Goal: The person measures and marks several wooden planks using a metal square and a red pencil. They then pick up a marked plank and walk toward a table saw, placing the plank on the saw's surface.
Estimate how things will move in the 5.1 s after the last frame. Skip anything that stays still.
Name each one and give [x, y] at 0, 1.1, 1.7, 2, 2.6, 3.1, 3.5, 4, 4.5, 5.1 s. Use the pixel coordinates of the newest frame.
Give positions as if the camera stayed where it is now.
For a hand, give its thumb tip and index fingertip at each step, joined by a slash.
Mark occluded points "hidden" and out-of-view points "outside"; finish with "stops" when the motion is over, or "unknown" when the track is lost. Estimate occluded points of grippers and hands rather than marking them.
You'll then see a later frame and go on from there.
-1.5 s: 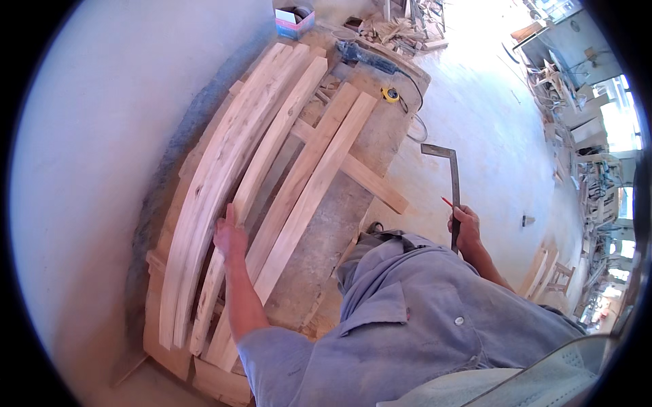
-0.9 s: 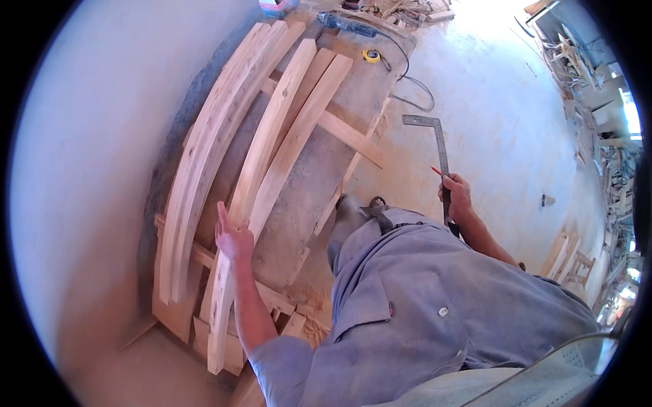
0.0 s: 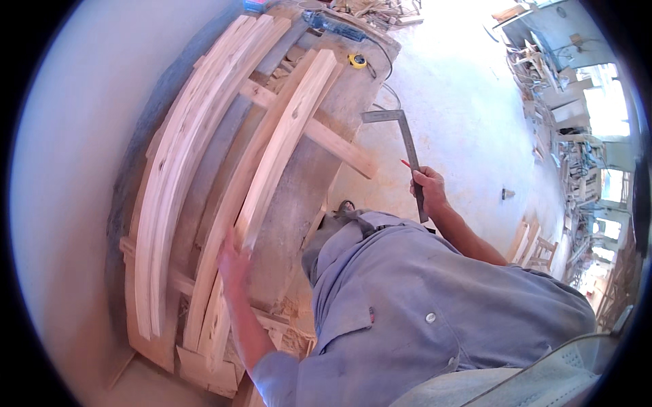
long pale wooden plank: [255, 209] [262, 192] [271, 191] stops
L-shaped metal square: [409, 140] [309, 134] [305, 122] [308, 115] [306, 114] [306, 114] [308, 110] [309, 106] [309, 105] [287, 139]
red pencil: [410, 166] [348, 143] [358, 113] [346, 95] [328, 95] [329, 99] [336, 93] [333, 89] [323, 88] [328, 110]
left hand: [248, 253]/[229, 227] [279, 175]/[252, 158] [283, 132]/[270, 126] [286, 125]/[275, 120] [286, 126]/[276, 119] [287, 125]/[276, 119] [291, 119]/[279, 114] [294, 118]/[281, 110] [292, 115]/[281, 110] [264, 150]/[254, 148]
right hand: [415, 172]/[413, 174] [348, 154]/[348, 152] [359, 125]/[356, 118] [348, 103]/[348, 102] [333, 99]/[331, 92] [338, 104]/[334, 98] [346, 99]/[341, 93] [340, 90]/[338, 87] [333, 94]/[326, 87] [338, 116]/[331, 109]

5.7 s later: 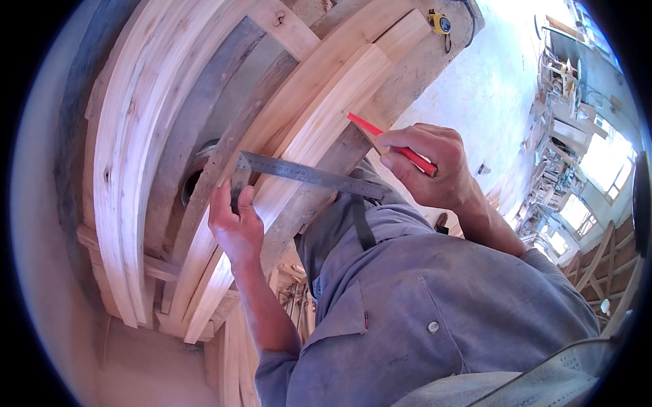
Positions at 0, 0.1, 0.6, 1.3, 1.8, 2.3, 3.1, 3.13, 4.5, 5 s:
long pale wooden plank: [280, 184] [280, 184] [280, 184] [280, 184] [280, 184] [280, 184] [280, 184] [280, 184] [279, 184] [341, 157]
L-shaped metal square: [285, 169] [290, 169] [299, 174] [297, 170] [296, 171] [310, 157] [311, 152] [311, 152] [430, 151] [397, 147]
red pencil: [389, 142] [386, 154] [366, 191] [341, 194] [340, 195] [364, 186] [345, 168] [344, 168] [454, 197] [429, 172]
left hand: [247, 188]/[232, 178] [251, 186]/[236, 174] [264, 186]/[249, 170] [266, 184]/[251, 168] [268, 186]/[252, 169] [278, 172]/[261, 154] [281, 167]/[264, 150] [280, 167]/[264, 150] [254, 212]/[234, 188] [304, 172]/[284, 158]
right hand: [391, 157]/[385, 143] [389, 170]/[384, 157] [368, 213]/[370, 202] [348, 213]/[344, 190] [351, 213]/[344, 195] [370, 202]/[366, 187] [353, 183]/[347, 167] [352, 184]/[347, 168] [445, 193]/[440, 196] [425, 183]/[422, 180]

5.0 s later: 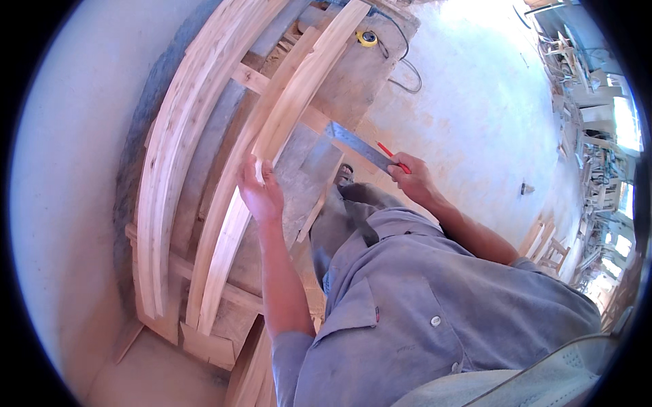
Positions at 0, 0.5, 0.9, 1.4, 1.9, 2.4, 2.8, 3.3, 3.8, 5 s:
long pale wooden plank: [273, 137] [290, 117] [305, 112] stops
L-shaped metal square: [352, 141] [283, 142] [280, 157] [285, 149] [289, 128] [289, 128] [289, 128] [288, 127] [292, 122] [297, 115]
red pencil: [393, 158] [339, 147] [344, 126] [326, 107] [310, 119] [307, 124] [306, 121] [302, 118] [315, 110] [320, 95]
left hand: [269, 164]/[254, 155] [258, 161]/[246, 145] [254, 172]/[241, 162] [263, 158]/[251, 148] [272, 140]/[260, 130] [273, 142]/[259, 130] [273, 143]/[261, 130] [271, 137]/[259, 127] [274, 132]/[263, 123] [280, 127]/[268, 118]
right hand: [392, 169]/[390, 168] [340, 158]/[335, 151] [350, 141]/[341, 136] [331, 122]/[325, 121] [313, 132]/[309, 127] [307, 135]/[307, 131] [310, 129]/[308, 118] [307, 128]/[301, 116] [320, 119]/[314, 111] [325, 105]/[322, 96]

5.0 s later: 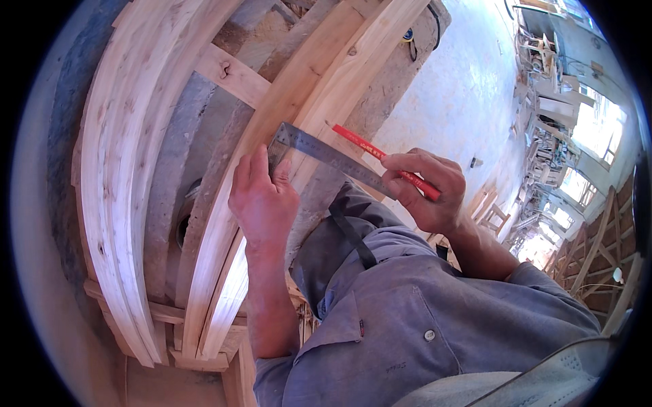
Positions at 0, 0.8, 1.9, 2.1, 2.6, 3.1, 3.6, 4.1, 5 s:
long pale wooden plank: [314, 126] [314, 126] [314, 126] [314, 126] [314, 126] [292, 158] [292, 155] [296, 162] [295, 165]
L-shaped metal square: [313, 148] [311, 149] [311, 148] [312, 154] [290, 213] [398, 109] [351, 160] [269, 215] [283, 215]
red pencil: [384, 159] [377, 148] [372, 165] [386, 180] [363, 191] [439, 153] [402, 182] [338, 212] [327, 229]
left hand: [286, 163]/[265, 148] [285, 166]/[265, 150] [284, 165]/[264, 151] [279, 168]/[260, 156] [267, 238]/[247, 225] [249, 256]/[231, 247] [284, 222]/[252, 207] [248, 236]/[225, 223] [255, 228]/[236, 217]
right hand: [392, 179]/[389, 164] [377, 164]/[387, 154] [384, 180]/[377, 168] [395, 196]/[391, 186] [363, 216]/[366, 206] [431, 166]/[437, 166] [395, 198]/[403, 198] [340, 228]/[338, 225] [338, 245]/[329, 225]

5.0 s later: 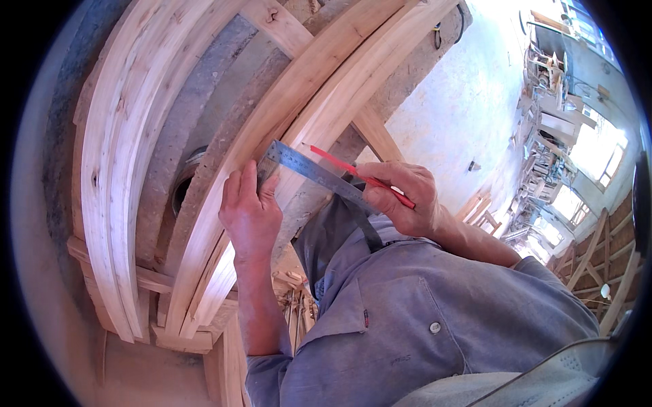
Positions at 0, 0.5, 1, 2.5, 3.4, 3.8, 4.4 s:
long pale wooden plank: [325, 118] [325, 118] [325, 118] [325, 118] [325, 118] [310, 87] [283, 68]
L-shaped metal square: [306, 167] [305, 167] [306, 170] [320, 149] [329, 170] [440, 130] [446, 137]
red pencil: [361, 175] [354, 168] [374, 197] [372, 161] [386, 174] [459, 164] [454, 168]
left hand: [273, 179]/[255, 163] [274, 179]/[254, 165] [273, 179]/[254, 165] [285, 160]/[267, 142] [291, 201]/[267, 188] [221, 233]/[241, 224] [192, 225]/[197, 206]
right hand: [370, 194]/[364, 171] [365, 188]/[358, 166] [381, 217]/[377, 202] [383, 177]/[378, 161] [389, 192]/[385, 183] [454, 175]/[450, 175] [449, 176]/[445, 175]

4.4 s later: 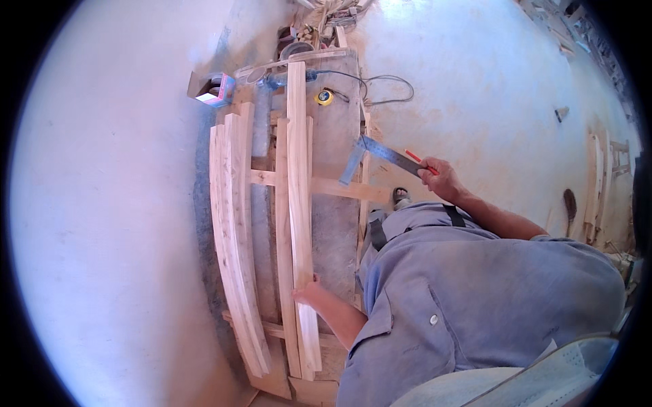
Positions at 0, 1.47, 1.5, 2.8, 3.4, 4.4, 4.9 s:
long pale wooden plank: [300, 188] [292, 208] [293, 208] [299, 223] stops
L-shaped metal square: [383, 152] [421, 141] [416, 142] [302, 178] [303, 165] [299, 164] [305, 179]
red pencil: [421, 162] [449, 168] [446, 169] [339, 154] [341, 137] [305, 141] [347, 148]
left hand: [288, 288]/[293, 279] [304, 237]/[279, 220] [304, 239]/[279, 222] [288, 187]/[280, 188] [291, 177]/[286, 178] [291, 177]/[286, 181] [289, 189]/[284, 192]
right hand: [420, 172]/[420, 173] [447, 170]/[447, 175] [443, 170]/[443, 173] [342, 165]/[336, 162] [342, 147]/[339, 142] [309, 145]/[306, 145] [349, 151]/[347, 151]

